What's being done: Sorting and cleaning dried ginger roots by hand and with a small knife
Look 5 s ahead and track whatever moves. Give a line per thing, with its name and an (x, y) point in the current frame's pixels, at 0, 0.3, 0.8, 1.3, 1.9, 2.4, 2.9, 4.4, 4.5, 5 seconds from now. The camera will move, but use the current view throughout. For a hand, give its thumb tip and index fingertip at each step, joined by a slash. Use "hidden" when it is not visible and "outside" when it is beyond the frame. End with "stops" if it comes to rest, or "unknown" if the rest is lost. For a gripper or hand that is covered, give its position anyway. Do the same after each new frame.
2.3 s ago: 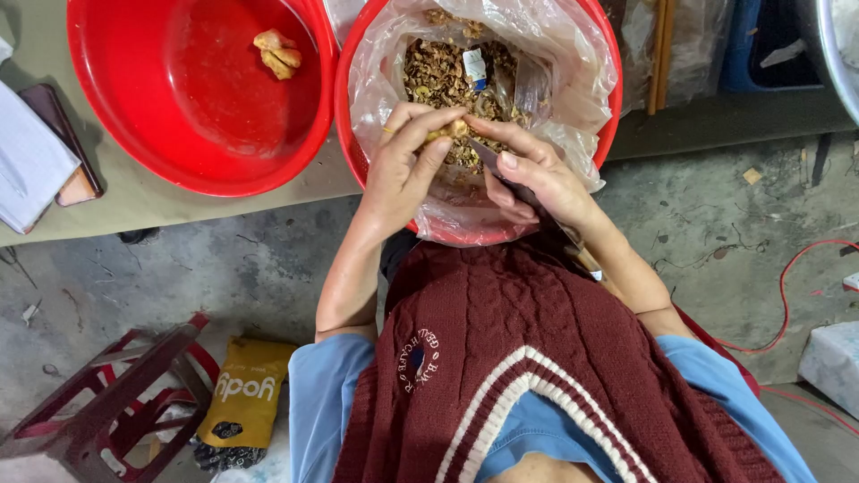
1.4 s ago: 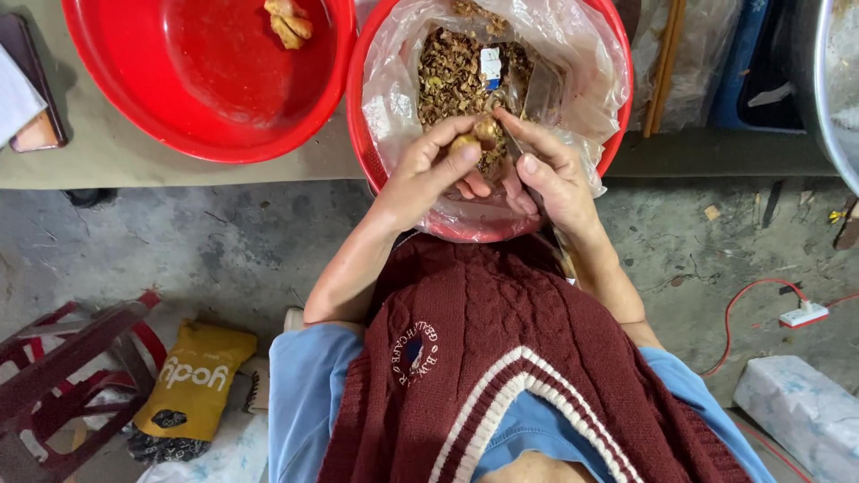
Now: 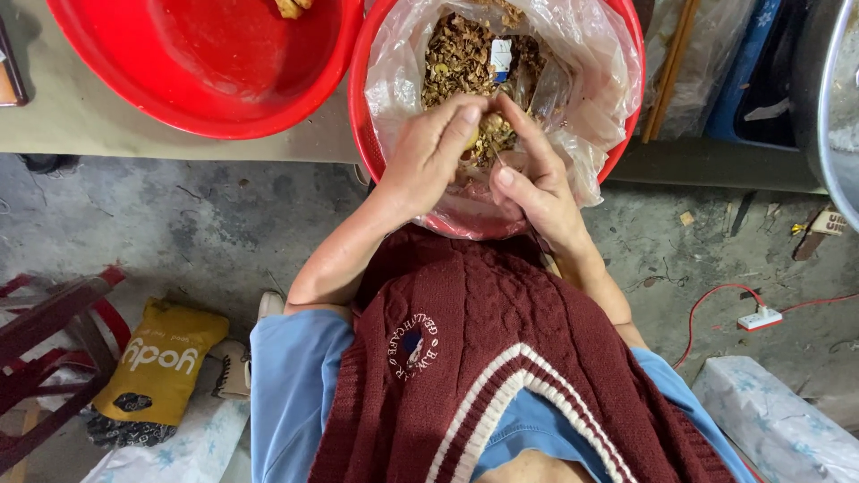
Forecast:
knobby ginger piece: (475, 134) (481, 128) (471, 125) (495, 126) (491, 123) (483, 122) (484, 119) (482, 141) (482, 141) (490, 138)
dark-bladed knife with wooden handle: (526, 204) (534, 207) (542, 192) (529, 206) (564, 192) (548, 197) (538, 205) (527, 174) (526, 174) (559, 211)
left hand: (469, 113)/(489, 112) (469, 117)/(490, 110) (453, 106)/(486, 98) (481, 115)/(483, 137) (476, 113)/(497, 106) (484, 127)/(488, 106) (485, 124)/(491, 105) (496, 152)/(494, 130) (494, 152)/(493, 129) (484, 145)/(496, 128)
right hand: (495, 170)/(503, 88) (512, 164)/(504, 107) (532, 148)/(515, 102) (510, 165)/(507, 95) (573, 121)/(515, 91) (539, 142)/(506, 97) (520, 160)/(508, 95) (496, 169)/(519, 106) (499, 171)/(523, 113) (548, 147)/(532, 129)

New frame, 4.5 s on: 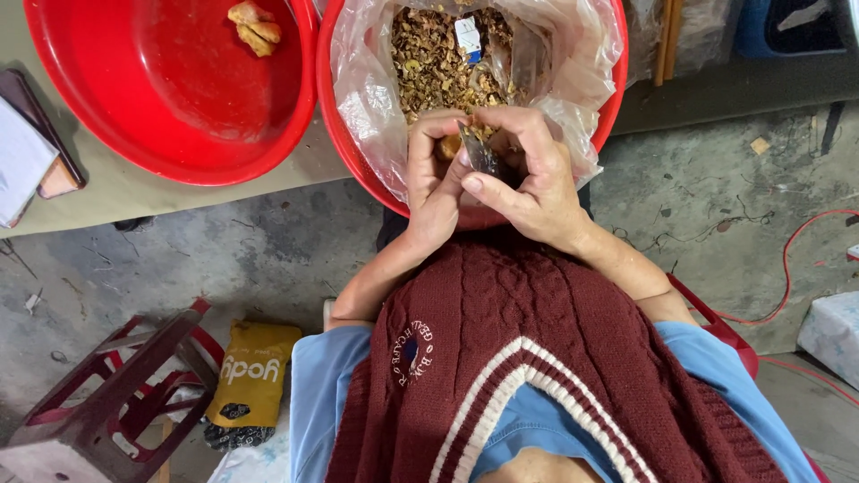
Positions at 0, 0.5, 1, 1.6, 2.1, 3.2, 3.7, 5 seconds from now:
knobby ginger piece: (452, 142) (456, 140) (451, 138) (429, 139) (433, 128) (449, 127) (441, 135) (436, 128)
dark-bladed knife with wooden handle: (498, 170) (545, 200) (535, 197) (529, 197) (531, 194) (485, 171) (474, 171) (473, 169)
left hand: (466, 152)/(461, 127) (450, 150)/(461, 128) (453, 147)/(453, 124) (449, 157)/(433, 99) (461, 134)/(421, 85) (435, 120)/(448, 118) (434, 117)/(444, 129) (432, 105)/(436, 123)
right hand: (468, 174)/(481, 108) (517, 137)/(501, 119) (509, 159)/(475, 114) (504, 165)/(467, 121) (505, 151)/(469, 115) (474, 167)/(466, 100) (469, 178)/(461, 111) (467, 171)/(458, 109)

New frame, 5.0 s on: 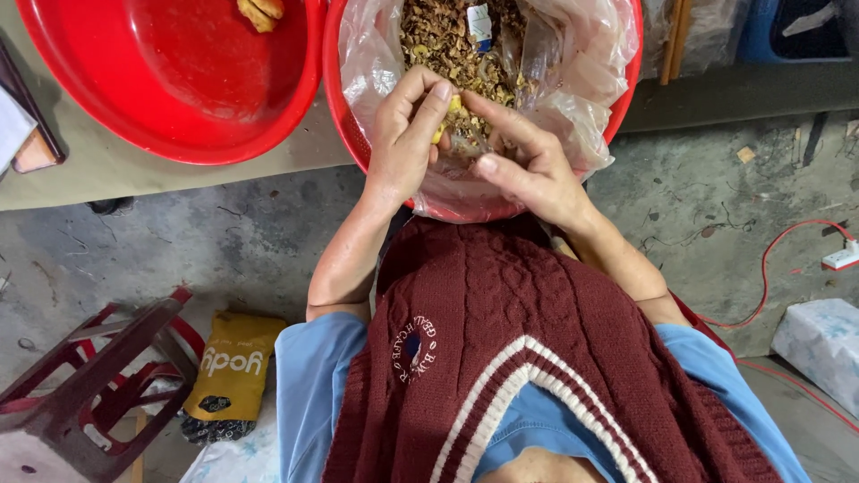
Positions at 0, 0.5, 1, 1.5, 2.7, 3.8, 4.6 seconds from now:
knobby ginger piece: (450, 114) (465, 113) (463, 121) (462, 120) (453, 103) (466, 111) (461, 92)
dark-bladed knife with wooden handle: (486, 158) (495, 157) (550, 204) (520, 186) (551, 174) (541, 167) (532, 180)
left hand: (447, 89)/(450, 108) (460, 85)/(464, 106) (457, 97)/(466, 109) (459, 98)/(467, 108) (443, 85)/(456, 78) (465, 95)/(470, 79) (444, 82)/(457, 64)
right hand: (480, 160)/(473, 94) (477, 165)/(488, 91) (513, 136)/(507, 88) (492, 160)/(485, 100) (526, 124)/(486, 107) (509, 123)/(483, 77) (497, 140)/(477, 76)

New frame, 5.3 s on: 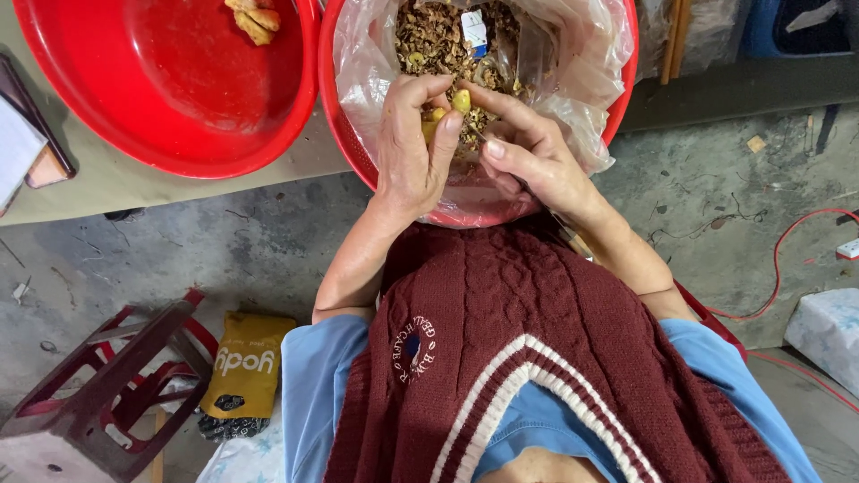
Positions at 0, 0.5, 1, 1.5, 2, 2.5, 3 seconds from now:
dark-bladed knife with wooden handle: (523, 186) (508, 176) (510, 185) (538, 197) (504, 174) (492, 159) (536, 193)
left hand: (451, 117)/(446, 83) (434, 104)/(432, 72) (442, 119)/(435, 85) (429, 109)/(425, 81) (427, 111)/(428, 85) (424, 105)/(423, 75) (430, 112)/(426, 81)
right hand: (487, 146)/(468, 81) (471, 160)/(468, 85) (478, 157)/(464, 88) (506, 143)/(483, 86) (477, 154)/(470, 104) (476, 167)/(475, 97) (496, 134)/(488, 85)

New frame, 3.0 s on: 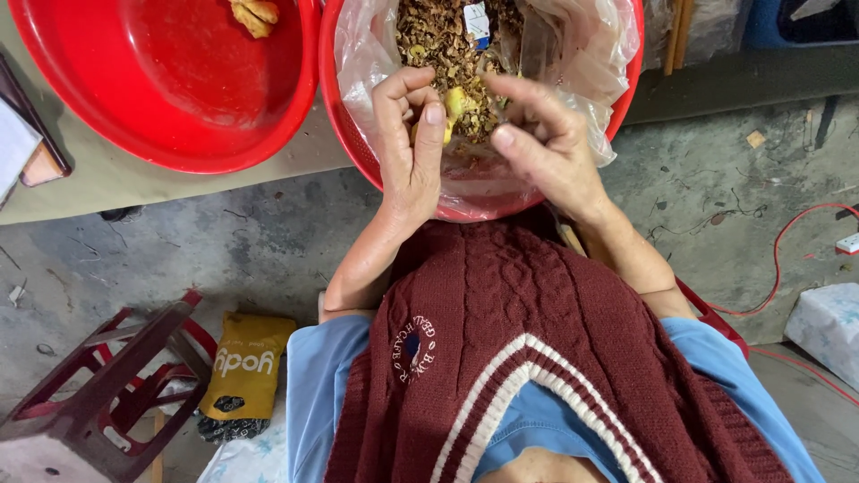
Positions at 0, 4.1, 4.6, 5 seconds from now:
knobby ginger piece: (451, 107) (425, 80) (441, 83) (481, 76)
dark-bladed knife with wooden handle: (540, 190) (527, 159) (564, 158) (597, 171)
right hand: (499, 131)/(492, 81) (474, 71)/(439, 68) (531, 70)/(486, 24) (567, 87)/(513, 46)

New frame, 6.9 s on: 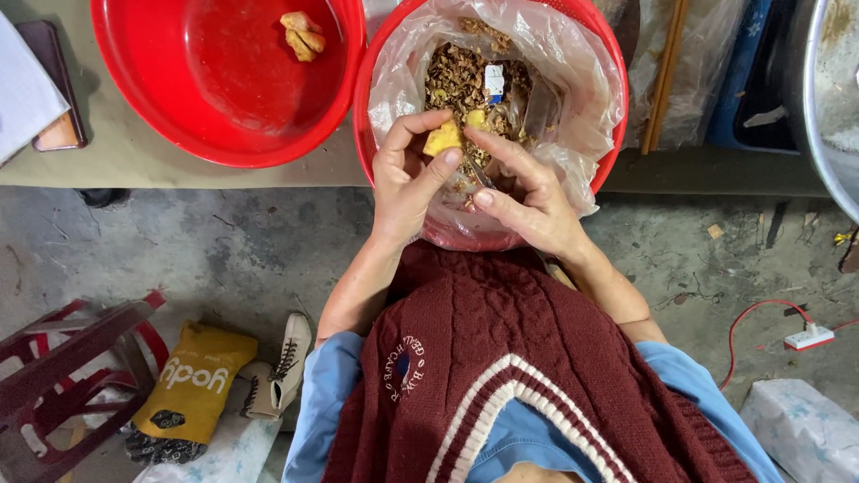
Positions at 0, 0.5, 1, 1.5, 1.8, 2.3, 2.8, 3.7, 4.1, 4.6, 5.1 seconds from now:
knobby ginger piece: (452, 133) (453, 138) (455, 132) (464, 145) (460, 142) (462, 142) (464, 143) (460, 143) (468, 139) (460, 120) (471, 153)
dark-bladed knife with wooden handle: (490, 186) (492, 184) (532, 230) (533, 218) (531, 216) (535, 212) (538, 215) (531, 214) (534, 207) (531, 202) (540, 216)
left hand: (460, 152)/(447, 113) (457, 160)/(444, 122) (443, 144)/(441, 117) (472, 164)/(456, 135) (473, 161)/(452, 129) (476, 161)/(456, 134) (473, 160)/(455, 136) (461, 161)/(454, 126) (469, 156)/(456, 121) (453, 130)/(450, 108) (445, 140)/(466, 133)
right hand: (486, 183)/(491, 113) (493, 173)/(488, 117) (496, 184)/(491, 124) (517, 169)/(477, 134) (511, 178)/(477, 130) (515, 166)/(477, 130) (520, 160)/(479, 133) (518, 161)/(478, 132) (525, 155)/(486, 127) (531, 154)/(494, 115) (528, 155)/(497, 121)

